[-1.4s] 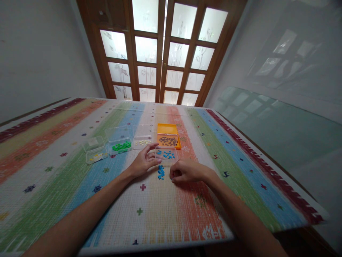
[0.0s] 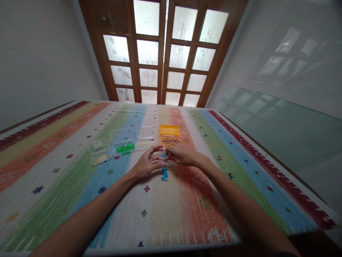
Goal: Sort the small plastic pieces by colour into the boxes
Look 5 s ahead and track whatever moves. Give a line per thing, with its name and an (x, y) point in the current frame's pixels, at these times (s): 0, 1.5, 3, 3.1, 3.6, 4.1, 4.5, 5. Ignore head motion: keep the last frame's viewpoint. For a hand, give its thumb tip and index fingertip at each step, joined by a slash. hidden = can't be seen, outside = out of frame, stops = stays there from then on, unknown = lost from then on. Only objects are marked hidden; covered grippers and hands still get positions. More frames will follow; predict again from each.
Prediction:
right hand: (168, 158)/(167, 158) (166, 160)/(160, 163) (166, 157)/(158, 160) (167, 157)/(158, 160) (168, 156)/(159, 159) (163, 157)/(160, 159) (164, 157)/(160, 158) (174, 156)/(167, 159)

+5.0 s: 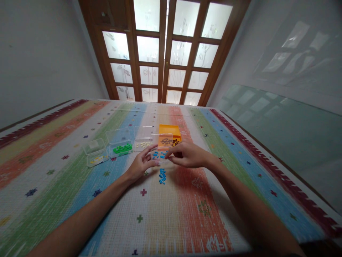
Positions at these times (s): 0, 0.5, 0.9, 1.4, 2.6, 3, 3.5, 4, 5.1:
left hand: (160, 163)/(159, 146) (157, 157)/(154, 142) stops
right hand: (172, 158)/(165, 161) (167, 170)/(164, 172) (169, 174)/(164, 175) (171, 173)/(166, 172) (168, 176)/(160, 172) (168, 177)/(160, 172) (168, 179)/(160, 176) (169, 178)/(162, 177) (174, 175)/(175, 178)

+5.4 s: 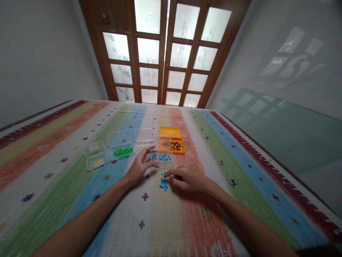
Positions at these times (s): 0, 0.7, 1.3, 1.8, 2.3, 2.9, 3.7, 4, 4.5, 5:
right hand: (171, 180)/(165, 180) (169, 182)/(163, 183) (170, 179)/(166, 178) (170, 190)/(166, 190) (169, 187)/(167, 188) (173, 184)/(167, 186) (169, 184)/(169, 188) (170, 185)/(166, 187) (170, 190)/(167, 193) (169, 187)/(164, 188)

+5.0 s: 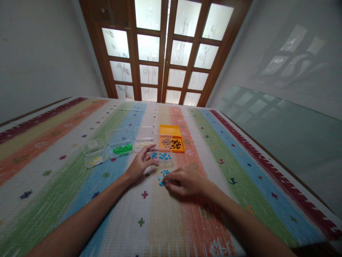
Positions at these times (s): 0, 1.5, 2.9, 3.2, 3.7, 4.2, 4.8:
right hand: (169, 185)/(164, 186) (168, 187)/(169, 192) (170, 188)/(173, 192) (175, 181)/(175, 185) (175, 181)/(172, 183) (173, 166)/(171, 167) (164, 161)/(161, 161)

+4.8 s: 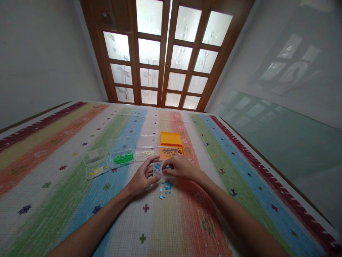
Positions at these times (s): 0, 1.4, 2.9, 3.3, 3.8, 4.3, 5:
small blue plastic piece: hidden hidden (171, 188) (164, 170) (162, 167) hidden hidden
right hand: (165, 171)/(162, 171) (166, 191)/(160, 165) (175, 189)/(170, 189) (166, 171)/(162, 171) (164, 168)/(161, 166) (169, 170)/(164, 168) (173, 186)/(167, 182)

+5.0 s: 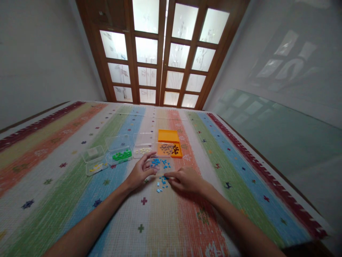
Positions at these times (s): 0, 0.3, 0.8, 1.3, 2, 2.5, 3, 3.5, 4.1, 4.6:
small blue plastic piece: (165, 178) (168, 178) (172, 182) (174, 185) (165, 167) hidden hidden hidden hidden hidden
right hand: (170, 180)/(165, 177) (173, 180)/(169, 179) (175, 184)/(173, 182) (177, 185)/(174, 184) (167, 171)/(165, 166) (161, 168)/(161, 164) (166, 166)/(162, 166) (175, 170)/(170, 170) (169, 181)/(165, 179) (171, 182)/(170, 179)

